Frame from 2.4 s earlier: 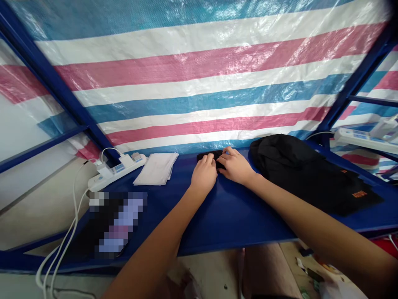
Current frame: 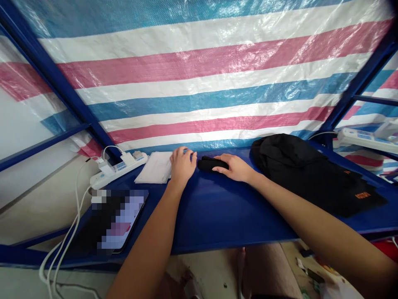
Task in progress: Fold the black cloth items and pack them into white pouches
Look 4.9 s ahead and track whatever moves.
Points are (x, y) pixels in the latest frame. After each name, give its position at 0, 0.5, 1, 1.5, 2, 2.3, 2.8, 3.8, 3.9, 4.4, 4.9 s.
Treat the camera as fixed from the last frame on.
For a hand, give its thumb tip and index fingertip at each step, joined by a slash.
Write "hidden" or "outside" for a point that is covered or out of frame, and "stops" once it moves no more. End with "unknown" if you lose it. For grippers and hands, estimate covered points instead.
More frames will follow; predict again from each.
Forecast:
black cloth item: (212, 164) (214, 161) (211, 168) (213, 166) (212, 166) (221, 162) (222, 169) (219, 163) (220, 160) (222, 157) (224, 153)
frosted white pouch: (155, 167) (156, 166) (207, 149) (206, 152) (206, 144) (206, 146) (212, 148) (214, 156) (214, 158) (212, 162) (219, 152)
left hand: (195, 153)/(194, 155) (182, 158)/(174, 161) (203, 157)/(208, 150) (195, 161)/(200, 152) (194, 159)/(200, 140) (204, 165)/(217, 145) (208, 166)/(219, 152) (220, 170)/(219, 151) (218, 165)/(220, 151) (224, 166)/(231, 158) (209, 161)/(215, 156)
right hand: (214, 169)/(211, 159) (218, 168)/(214, 158) (218, 171)/(209, 167) (222, 168)/(214, 164) (213, 164)/(215, 159) (220, 151)/(226, 157) (219, 157)/(218, 159) (223, 164)/(214, 157) (222, 163)/(214, 156) (222, 161)/(220, 159) (224, 155)/(221, 150)

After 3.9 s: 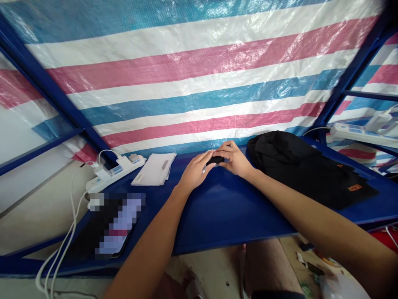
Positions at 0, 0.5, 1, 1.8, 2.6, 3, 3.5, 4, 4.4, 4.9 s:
black cloth item: (216, 159) (218, 156) (220, 153) (213, 152) (160, 157) (120, 176) stops
frosted white pouch: (210, 158) (208, 161) (214, 152) (213, 150) (162, 156) (122, 174) (117, 175) stops
black cloth item: (303, 169) (303, 169) (303, 169) (303, 169) (303, 169) (303, 169) (306, 167) (293, 170) (219, 187) (212, 184)
left hand: (215, 165)/(216, 151) (219, 165)/(227, 157) (205, 161)/(211, 156) (197, 152)/(199, 154) (145, 147)/(144, 148) (103, 169)/(100, 173) (153, 184)/(155, 172) (173, 233)/(182, 219) (192, 217)/(200, 205) (198, 213)/(208, 201)
right hand: (218, 162)/(210, 156) (219, 160)/(217, 159) (220, 155)/(217, 149) (232, 142)/(230, 142) (223, 151)/(221, 146) (218, 157)/(216, 152) (248, 148)/(254, 141) (249, 145)/(244, 140) (218, 196)/(210, 186) (220, 213)/(207, 206)

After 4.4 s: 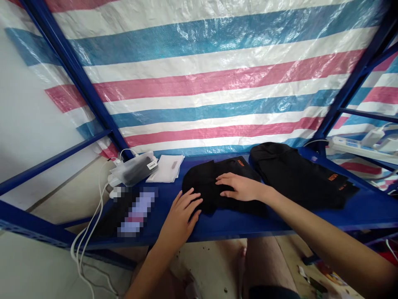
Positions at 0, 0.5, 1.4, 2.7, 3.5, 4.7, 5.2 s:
black cloth item: (223, 186) (217, 183) (219, 196) (218, 202) (218, 173) (213, 162) (214, 163)
left hand: (198, 209)/(205, 199) (203, 206)/(212, 197) (199, 219)/(207, 208) (210, 237)/(221, 213) (213, 162)/(213, 165) (213, 169)/(214, 167) (212, 164)/(214, 166)
right hand: (221, 193)/(214, 185) (222, 207)/(211, 201) (269, 209)/(258, 208) (202, 188)/(199, 172) (220, 157)/(220, 158) (221, 169)/(218, 165) (217, 161)/(217, 159)

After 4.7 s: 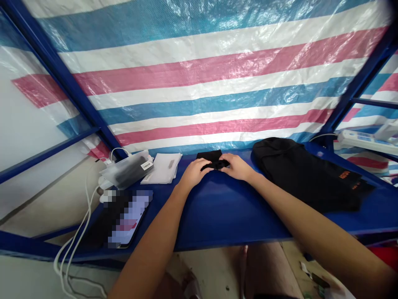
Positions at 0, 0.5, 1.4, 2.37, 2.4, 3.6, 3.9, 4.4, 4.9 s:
left hand: (212, 168)/(214, 166) (211, 163)/(213, 165) (213, 164)/(213, 161) (211, 162)/(210, 163) (211, 162)/(210, 163) (209, 159)/(208, 155) (212, 162)/(209, 156) (212, 166)/(210, 158) (186, 156)/(183, 153)
right hand: (222, 169)/(218, 163) (217, 160)/(217, 157) (217, 162)/(218, 159) (216, 172)/(216, 163) (216, 171)/(217, 163) (214, 165)/(218, 162) (216, 166)/(215, 159) (221, 164)/(213, 153) (222, 162)/(214, 151)

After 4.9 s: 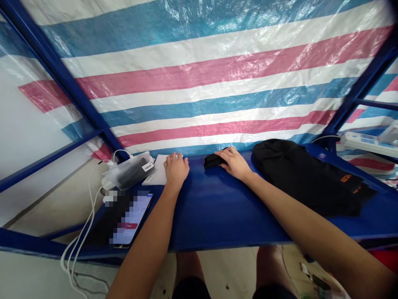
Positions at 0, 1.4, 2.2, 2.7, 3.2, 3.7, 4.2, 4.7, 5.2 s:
black cloth item: (215, 159) (216, 161) (213, 164) (212, 166) (208, 172) (216, 156) (215, 164) (216, 163) (219, 161)
frosted white pouch: (160, 169) (162, 167) (194, 151) (207, 156) (201, 151) (206, 164) (211, 161) (211, 161) (216, 158)
left hand: (187, 159)/(184, 155) (176, 164)/(175, 162) (195, 160)/(202, 155) (200, 160)/(207, 153) (195, 160)/(195, 146) (205, 169)/(209, 152) (208, 172)/(218, 152) (210, 171)/(218, 150) (210, 166)/(218, 157)
right hand: (222, 164)/(214, 153) (225, 166)/(214, 147) (224, 168)/(211, 156) (223, 170)/(208, 161) (218, 176)/(207, 166) (215, 165)/(217, 154) (219, 166)/(210, 159) (217, 168)/(206, 161) (222, 162)/(218, 155)

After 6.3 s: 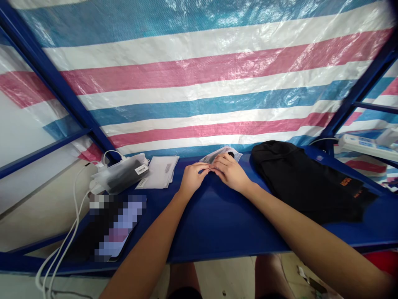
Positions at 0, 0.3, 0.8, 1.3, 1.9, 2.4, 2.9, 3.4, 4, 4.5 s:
black cloth item: (223, 157) (223, 156) (212, 158) (211, 157) (216, 153) (152, 167) (132, 179) stops
frosted white pouch: (220, 155) (221, 155) (212, 157) (210, 156) (216, 152) (151, 167) (132, 179) stops
stack of white pouches: (158, 172) (158, 172) (158, 172) (155, 172) (175, 171) (183, 175) (184, 172) (174, 165) stops
black cloth item: (306, 181) (306, 181) (306, 181) (306, 181) (306, 181) (306, 181) (306, 181) (307, 181) (287, 171) (229, 192)
left hand: (209, 168)/(212, 168) (209, 169)/(213, 170) (195, 157)/(196, 158) (179, 163)/(178, 160) (192, 173)/(197, 165) (206, 176)/(212, 166) (205, 175)/(210, 167) (190, 167)/(196, 163) (189, 168)/(194, 162) (190, 164)/(195, 160)
right hand: (212, 170)/(208, 170) (213, 170)/(210, 169) (232, 152)/(230, 151) (230, 154)/(229, 154) (237, 147)/(239, 149) (175, 145)/(180, 146) (170, 155)/(175, 152) (257, 156)/(256, 154) (244, 153)/(239, 150) (222, 174)/(221, 179)

